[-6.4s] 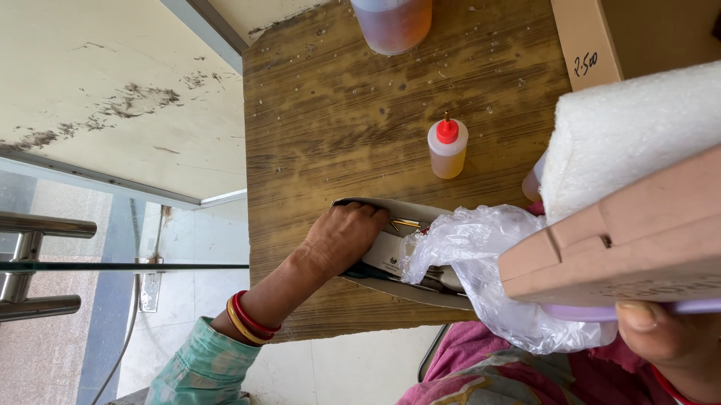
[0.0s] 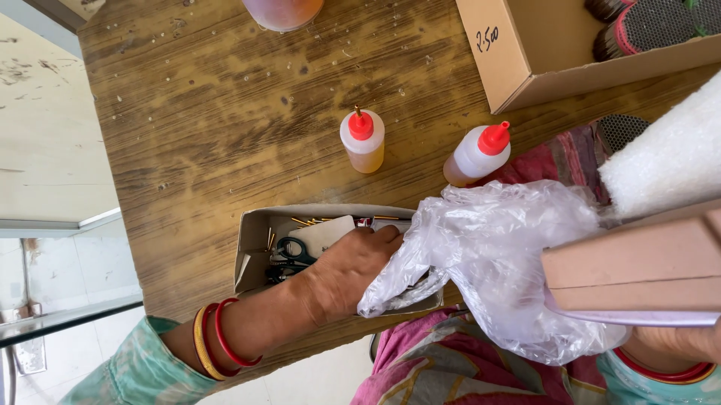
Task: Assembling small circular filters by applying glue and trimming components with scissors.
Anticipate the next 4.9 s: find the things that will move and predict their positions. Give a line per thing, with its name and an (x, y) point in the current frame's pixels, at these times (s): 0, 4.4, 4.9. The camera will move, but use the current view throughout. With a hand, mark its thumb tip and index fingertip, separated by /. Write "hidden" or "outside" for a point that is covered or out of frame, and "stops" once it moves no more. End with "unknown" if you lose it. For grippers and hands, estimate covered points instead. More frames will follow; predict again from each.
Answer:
left hand: (393, 284)/(412, 260) (320, 253)/(319, 249) (267, 209)/(278, 194)

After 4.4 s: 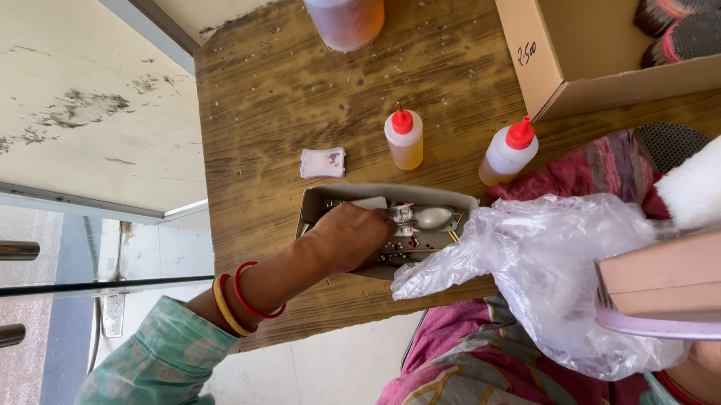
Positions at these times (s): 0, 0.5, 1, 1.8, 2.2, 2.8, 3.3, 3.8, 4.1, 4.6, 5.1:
small open cardboard box: (389, 231) (389, 231) (389, 231) (389, 231) (389, 231) (331, 219) (320, 196) (283, 133) stops
bunch of foam, pink case, comb and plastic bag: hidden hidden hidden (371, 231) (388, 231) (360, 211) (291, 95) stops
small white packet: (322, 163) (322, 163) (322, 163) (322, 163) (331, 150) (310, 200) (306, 181) hidden hidden hidden hidden
thin brass nozzle tip: hidden (345, 193) (333, 177) (256, 186) hidden hidden hidden hidden hidden hidden hidden
red nozzle cap: (519, 134) (519, 134) (519, 134) (519, 134) (519, 134) (519, 134) (519, 134) (512, 129) (517, 130) (590, 149) (609, 251)
plastic glue squeeze bottle: (504, 159) (504, 159) (504, 159) (504, 159) (504, 159) (504, 159) (504, 159) (504, 157) (507, 155) (540, 160) (540, 160)
left hand: (369, 244)/(368, 241) (333, 194)/(343, 184) (316, 176)/(329, 176) (241, 171)/(249, 165) (330, 157)/(321, 135) (315, 221)/(295, 179) (350, 235)/(335, 187) (367, 162)/(345, 128) (502, 188)/(478, 132) (453, 172)/(462, 144) (649, 280)/outside

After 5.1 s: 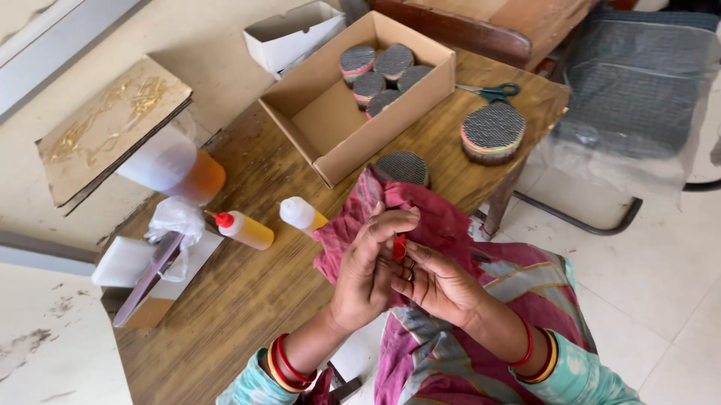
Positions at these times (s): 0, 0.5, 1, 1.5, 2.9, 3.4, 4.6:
red nozzle cap: (399, 246) (423, 243) (448, 240) (449, 244) (472, 255) (470, 249) (548, 197)
green-handled scissors: (492, 91) (492, 91) (492, 91) (492, 91) (492, 91) (492, 91) (433, 109)
left hand: (387, 253)/(406, 225) (472, 253)/(492, 229) (449, 272)/(470, 251) (448, 271)/(463, 256) (482, 291)/(484, 261) (475, 268)/(477, 240) (422, 106)/(417, 104)
right hand: (417, 246)/(400, 244) (463, 254)/(452, 249) (471, 248)/(451, 237) (471, 249)/(451, 239) (478, 241)/(457, 236) (475, 252)/(455, 241) (566, 204)/(539, 191)

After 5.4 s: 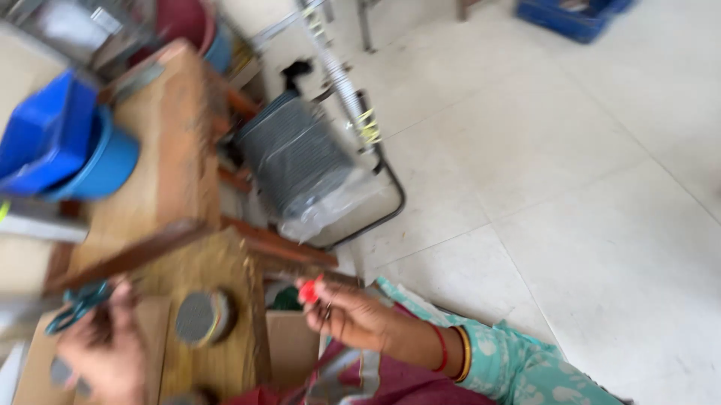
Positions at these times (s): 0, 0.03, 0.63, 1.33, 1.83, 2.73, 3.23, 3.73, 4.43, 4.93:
thin brass nozzle tip: hidden hidden hidden hidden hidden (306, 296) hidden hidden outside outside
red nozzle cap: (309, 291) (311, 289) (293, 322) (300, 316) (301, 321) (296, 320) (266, 346) (236, 385) outside outside
green-handled scissors: (81, 304) (81, 310) (236, 398) outside outside (170, 398) (182, 348) (181, 372) stops
left hand: (122, 297)/(124, 289) (134, 302)/(134, 292) (264, 373)/(259, 357) (269, 387)/(263, 365) (258, 378)/(261, 363) (216, 380)/(218, 369) (213, 366)/(198, 356) (219, 389)/(216, 390) outside outside
right hand: (324, 284)/(303, 284) (325, 283)/(304, 282) (306, 308)/(284, 316) (311, 304)/(287, 313) (313, 306)/(289, 319) (303, 321)/(290, 321) (270, 359)/(251, 342) (253, 391)/(233, 374) outside outside

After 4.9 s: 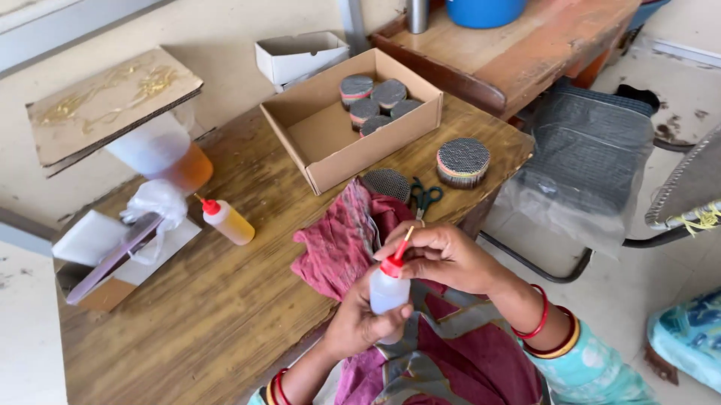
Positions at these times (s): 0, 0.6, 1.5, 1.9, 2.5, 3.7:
thin brass nozzle tip: (409, 233) (422, 251) (419, 255) (423, 264) (399, 261) (441, 305)
red nozzle cap: (392, 264) (422, 271) (418, 268) (420, 279) (400, 279) (434, 316)
plastic glue squeeze bottle: (389, 297) (416, 293) (415, 289) (416, 296) (403, 297) (430, 329)
round banded filter bundle: (463, 162) (463, 162) (463, 162) (463, 162) (463, 162) (481, 170)
left hand: (404, 313)/(405, 283) (432, 312)/(431, 291) (437, 310)/(439, 297) (437, 304)/(437, 278) (425, 315)/(416, 289) (448, 347)/(438, 312)
right hand: (401, 271)/(388, 258) (422, 294)/(413, 274) (420, 288)/(412, 275) (415, 300)/(409, 282) (423, 215)/(450, 154) (450, 203)/(527, 151)

